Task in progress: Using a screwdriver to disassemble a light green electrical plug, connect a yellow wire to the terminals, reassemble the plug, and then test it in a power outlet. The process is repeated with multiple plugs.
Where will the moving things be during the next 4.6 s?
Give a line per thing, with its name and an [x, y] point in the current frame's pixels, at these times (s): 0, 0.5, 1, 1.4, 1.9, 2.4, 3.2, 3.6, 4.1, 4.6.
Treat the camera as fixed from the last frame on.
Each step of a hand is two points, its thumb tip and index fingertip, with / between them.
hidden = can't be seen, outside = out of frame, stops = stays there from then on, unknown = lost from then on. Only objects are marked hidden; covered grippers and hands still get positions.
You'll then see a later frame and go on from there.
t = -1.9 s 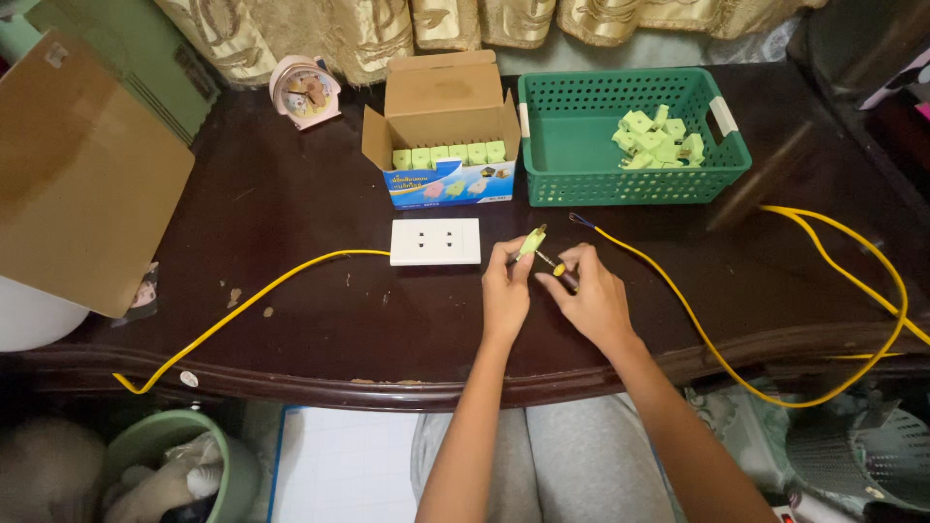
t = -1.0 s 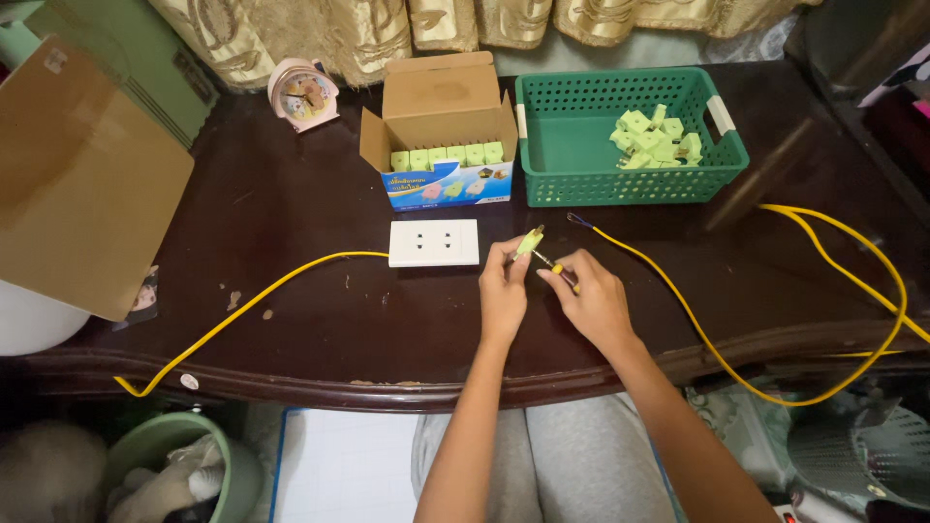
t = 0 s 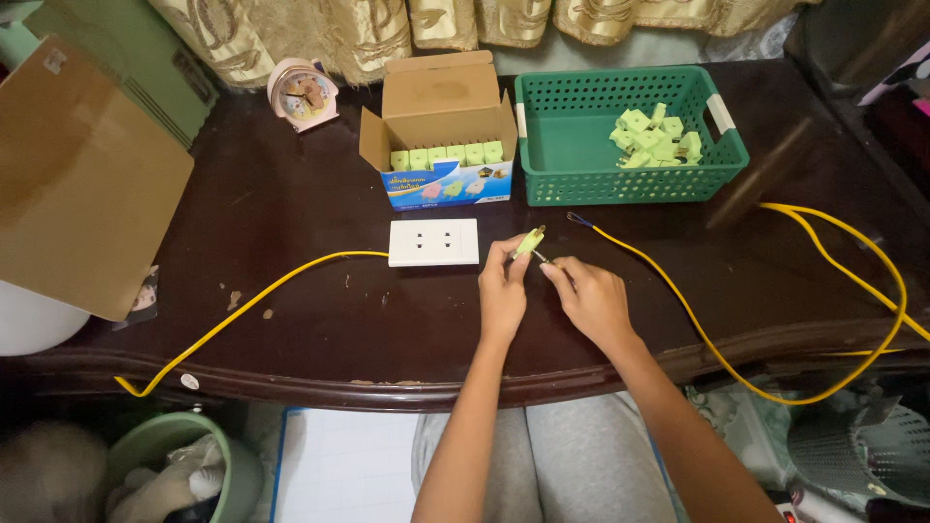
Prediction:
light green plug: [529, 243] [534, 244] [534, 244] [505, 220] [476, 145] hidden hidden hidden hidden hidden
left hand: [523, 252]/[526, 240] [526, 252]/[532, 240] [526, 252]/[530, 239] [506, 231]/[481, 204] [480, 152]/[467, 142] [468, 156]/[463, 158] [540, 123]/[541, 126] [609, 170]/[613, 170] [634, 179]/[621, 165] [590, 123]/[597, 117]
right hand: [547, 268]/[555, 272] [545, 278]/[563, 270] [554, 261]/[559, 286] [555, 261]/[561, 270] [558, 262]/[564, 269] [555, 263]/[562, 271] [553, 263]/[561, 274] [553, 270]/[560, 271] [557, 288]/[571, 304] [542, 256]/[557, 255]

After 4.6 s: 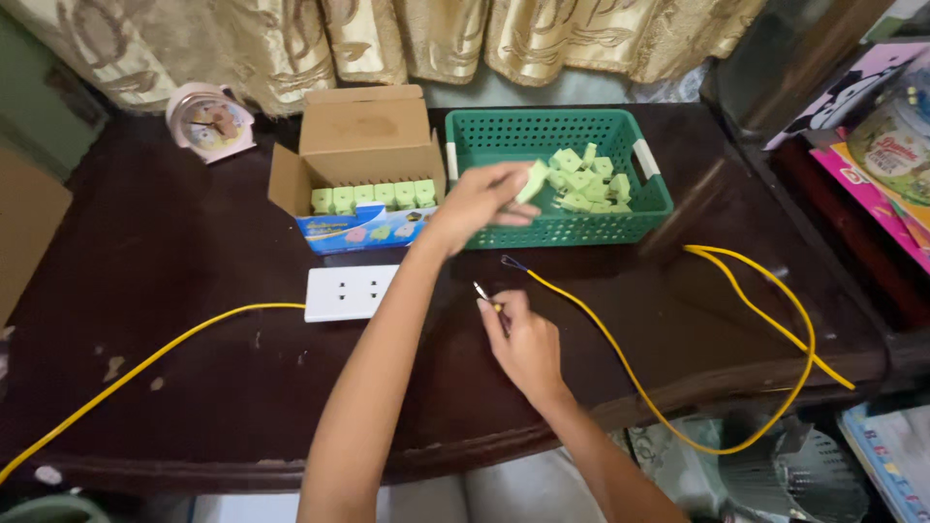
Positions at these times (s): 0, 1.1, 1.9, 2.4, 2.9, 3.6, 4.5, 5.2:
yellow and dark red screwdriver: [494, 305] [514, 287] [495, 291] [502, 292] [496, 286] stops
light green plug body: [533, 180] [490, 312] [490, 313] [489, 315] stops
left hand: [528, 174]/[537, 167] [489, 324]/[477, 300] [487, 325]/[482, 300] [486, 327]/[483, 305] [485, 327]/[481, 307] stops
right hand: [483, 307]/[498, 304] [508, 274]/[520, 262] [496, 280]/[494, 267] [503, 274]/[514, 272] [516, 266]/[502, 243] [513, 264]/[495, 254] [503, 264]/[482, 252] [503, 268]/[487, 253]

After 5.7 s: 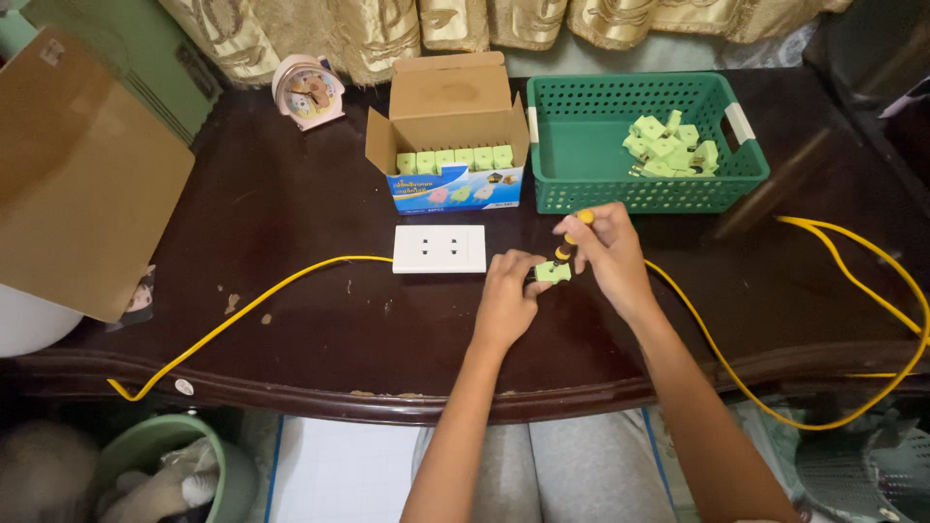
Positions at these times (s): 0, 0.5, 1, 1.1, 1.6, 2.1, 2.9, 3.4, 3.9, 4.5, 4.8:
right hand: [570, 218]/[581, 214] [571, 223]/[585, 214] [590, 205]/[580, 197] [571, 216]/[583, 208] [596, 201]/[575, 191] [568, 216]/[556, 211] [578, 211]/[562, 208] [559, 222]/[563, 221] [560, 223]/[564, 218] stops

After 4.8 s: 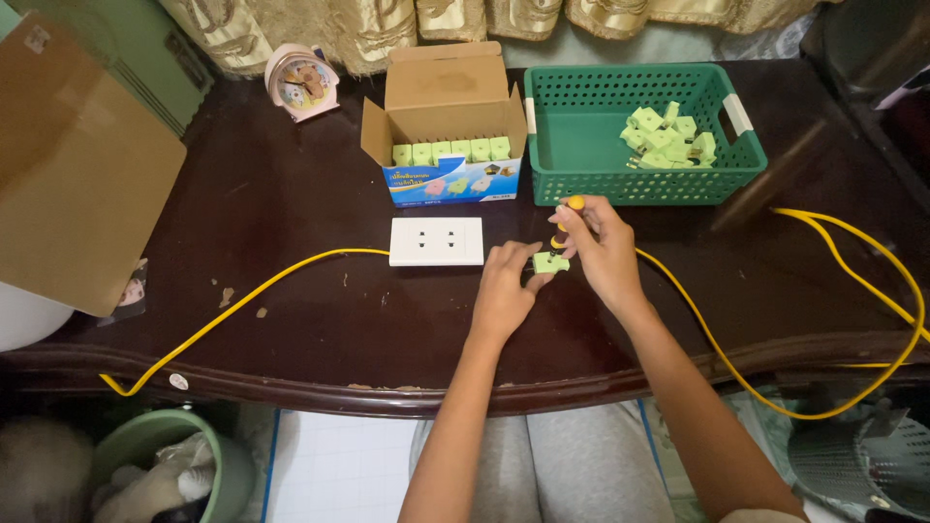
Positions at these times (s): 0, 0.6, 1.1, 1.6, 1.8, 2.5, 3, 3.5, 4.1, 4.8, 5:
yellow and dark red screwdriver: [562, 232] [567, 231] [576, 220] [584, 236] [584, 233] [575, 231] [576, 232] [576, 234] [575, 234] [580, 229] [585, 229]
light green plug body: [551, 263] [551, 263] [551, 264] [551, 284] [551, 282] [548, 278] [550, 267] [550, 278] stops
light green plug cover half: hidden hidden hidden hidden hidden hidden [551, 282] [548, 302] stops
left hand: [549, 278]/[541, 248] [550, 278]/[542, 246] [550, 277]/[542, 243] [551, 299]/[541, 257] [550, 299]/[541, 264] [548, 290]/[541, 269] [536, 273]/[542, 264] [548, 296]/[540, 293] [563, 276]/[541, 250] [557, 268]/[536, 245] [523, 269]/[516, 268]
right hand: [563, 210]/[562, 205] [569, 209]/[567, 203] [585, 198]/[580, 193] [609, 208]/[601, 213] [610, 206]/[602, 213] [606, 216]/[602, 220] [605, 218]/[601, 221] [605, 218]/[600, 223] [605, 219]/[600, 224] [605, 226]/[607, 228] [586, 236]/[601, 239]

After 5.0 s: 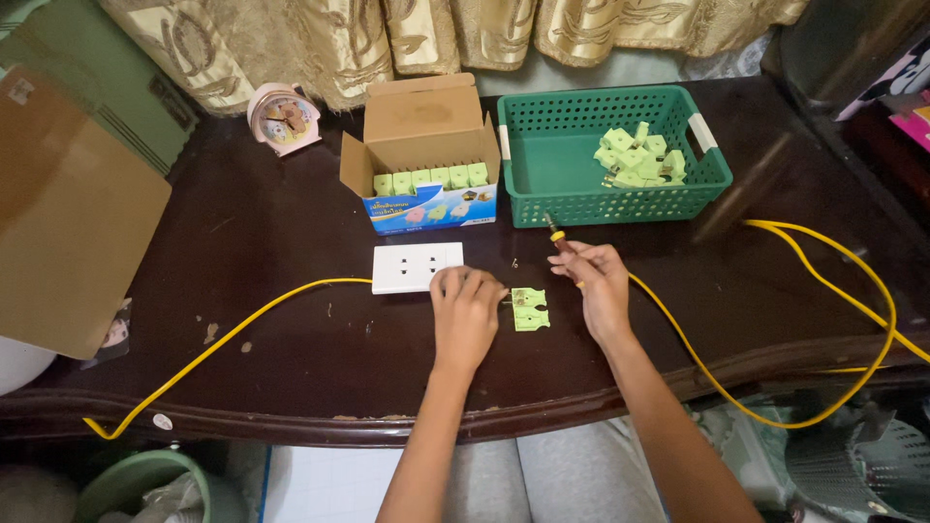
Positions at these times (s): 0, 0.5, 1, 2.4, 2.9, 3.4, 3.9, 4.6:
yellow and dark red screwdriver: [564, 247] [561, 252] [558, 280] [549, 285] [545, 281] stops
left hand: [505, 289]/[498, 288] [504, 290]/[504, 295] [500, 270]/[500, 265] [503, 278]/[503, 267] stops
right hand: [565, 253]/[579, 256] [558, 261]/[567, 240] [539, 281]/[544, 266] [531, 287]/[535, 272] stops

